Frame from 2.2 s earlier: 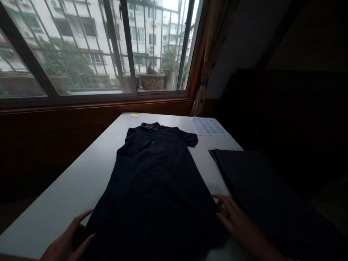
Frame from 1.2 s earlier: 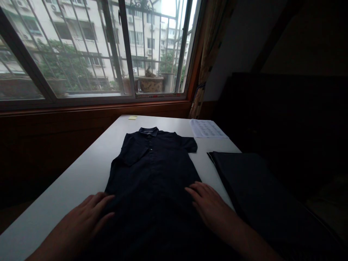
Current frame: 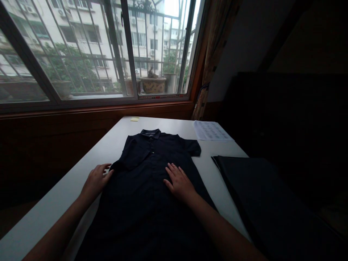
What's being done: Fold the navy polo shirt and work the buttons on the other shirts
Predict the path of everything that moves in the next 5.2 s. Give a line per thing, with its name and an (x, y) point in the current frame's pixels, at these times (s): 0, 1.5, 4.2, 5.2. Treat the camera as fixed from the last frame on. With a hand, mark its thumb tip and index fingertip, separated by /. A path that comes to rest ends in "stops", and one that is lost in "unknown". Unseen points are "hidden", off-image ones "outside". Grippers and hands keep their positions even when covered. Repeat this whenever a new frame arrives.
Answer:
navy polo shirt: (153, 186) (153, 187) (158, 207) (159, 209)
left hand: (113, 171)/(111, 166) (122, 166)/(124, 156) unknown
right hand: (164, 181)/(166, 168) (140, 177)/(139, 167) unknown

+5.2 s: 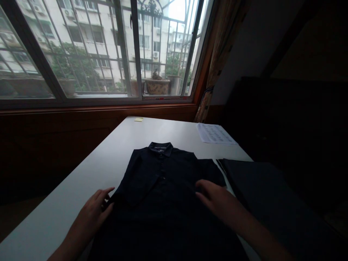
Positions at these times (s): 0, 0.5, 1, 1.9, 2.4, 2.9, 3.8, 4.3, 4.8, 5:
left hand: (112, 203)/(115, 190) (113, 200)/(121, 189) (112, 201)/(121, 192) (110, 201)/(120, 192) (109, 201)/(121, 191) (140, 171)/(142, 161) (137, 189)/(141, 173) (161, 178)/(164, 172) (193, 168)/(195, 163) (195, 165)/(196, 159)
right hand: (200, 195)/(196, 190) (138, 159)/(139, 150) (137, 155)/(139, 151) (137, 163)/(141, 152) (150, 173)/(150, 163) (145, 185)/(144, 173) (156, 191)/(152, 179) (207, 162)/(207, 156) (212, 158)/(215, 157) (214, 155)/(216, 153)

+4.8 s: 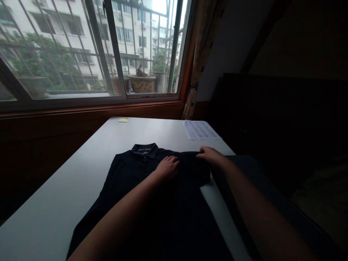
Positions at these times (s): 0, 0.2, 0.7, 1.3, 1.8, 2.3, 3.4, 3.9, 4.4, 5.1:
navy polo shirt: (152, 212) (151, 210) (150, 208) (147, 207) stops
left hand: (179, 168)/(181, 162) (180, 165)/(182, 158) (174, 159)/(177, 154) (167, 162)/(169, 152) (167, 169)/(168, 155) (162, 172)/(166, 159) (171, 157)/(170, 152) (164, 172)/(167, 152) (163, 168)/(169, 154) (179, 163)/(178, 153)
right hand: (197, 156)/(199, 155) (198, 153)/(200, 152) (179, 168)/(177, 158) (197, 190)/(192, 184) (201, 190)/(192, 182) (189, 194)/(183, 190) (191, 197)/(185, 195) (196, 193)/(188, 186) (199, 194)/(192, 192) (197, 188)/(192, 184)

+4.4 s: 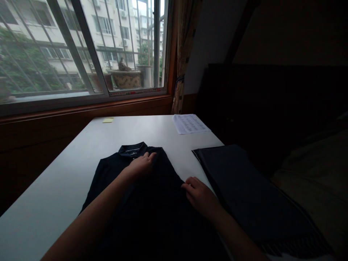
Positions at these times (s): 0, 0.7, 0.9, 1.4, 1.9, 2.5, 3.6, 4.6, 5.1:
left hand: (152, 168)/(157, 153) (169, 161)/(167, 150) (169, 161)/(168, 150) (166, 156)/(165, 147) (164, 160)/(166, 151) (166, 160)/(166, 149) (124, 153)/(118, 148) (125, 158)/(121, 149) (127, 159)/(125, 150)
right hand: (190, 190)/(182, 190) (187, 186)/(182, 181) (177, 192)/(172, 178) (187, 192)/(181, 186) (185, 190)/(180, 189) (186, 189)/(184, 190) stops

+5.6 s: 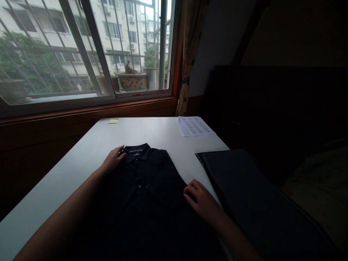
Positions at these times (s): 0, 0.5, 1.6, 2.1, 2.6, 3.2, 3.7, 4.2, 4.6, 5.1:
navy polo shirt: (140, 212) (140, 211) (140, 209) (139, 211) (140, 210) (141, 211) (140, 212) (139, 214) (138, 214) (131, 209)
left hand: (126, 153)/(125, 146) (127, 151)/(126, 149) (151, 157)/(151, 147) (156, 160)/(157, 151) (162, 160)/(165, 150) (125, 152)/(126, 146) (110, 161)/(105, 154) (110, 162)/(108, 156) (105, 162)/(103, 157) (79, 164)/(77, 161)
right hand: (187, 195)/(185, 196) (187, 195)/(185, 195) (187, 195)/(185, 195) (187, 195)/(185, 195) (186, 195)/(185, 196) (190, 191)/(191, 194) (192, 186)/(192, 189) (188, 193)/(193, 195) (188, 190)/(188, 193) (164, 168)/(165, 169)

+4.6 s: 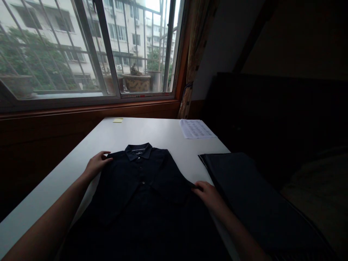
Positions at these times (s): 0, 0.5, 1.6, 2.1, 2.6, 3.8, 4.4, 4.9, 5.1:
navy polo shirt: (144, 209) (137, 205) (138, 203) (152, 197) (146, 203) (134, 202) stops
left hand: (113, 158)/(110, 154) (88, 159)/(85, 156) (75, 161)/(71, 158) (55, 192)/(53, 185) (23, 209)/(26, 208) (80, 157)/(80, 156) (137, 164)/(139, 154) (139, 162)/(139, 153) (147, 162)/(146, 153)
right hand: (193, 188)/(192, 191) (169, 167)/(170, 168) (184, 181)/(189, 183) (178, 157)/(179, 155) (175, 156)/(177, 155) (182, 147)/(180, 147) (143, 162)/(146, 154) (176, 154)/(179, 146) (176, 153)/(179, 146)

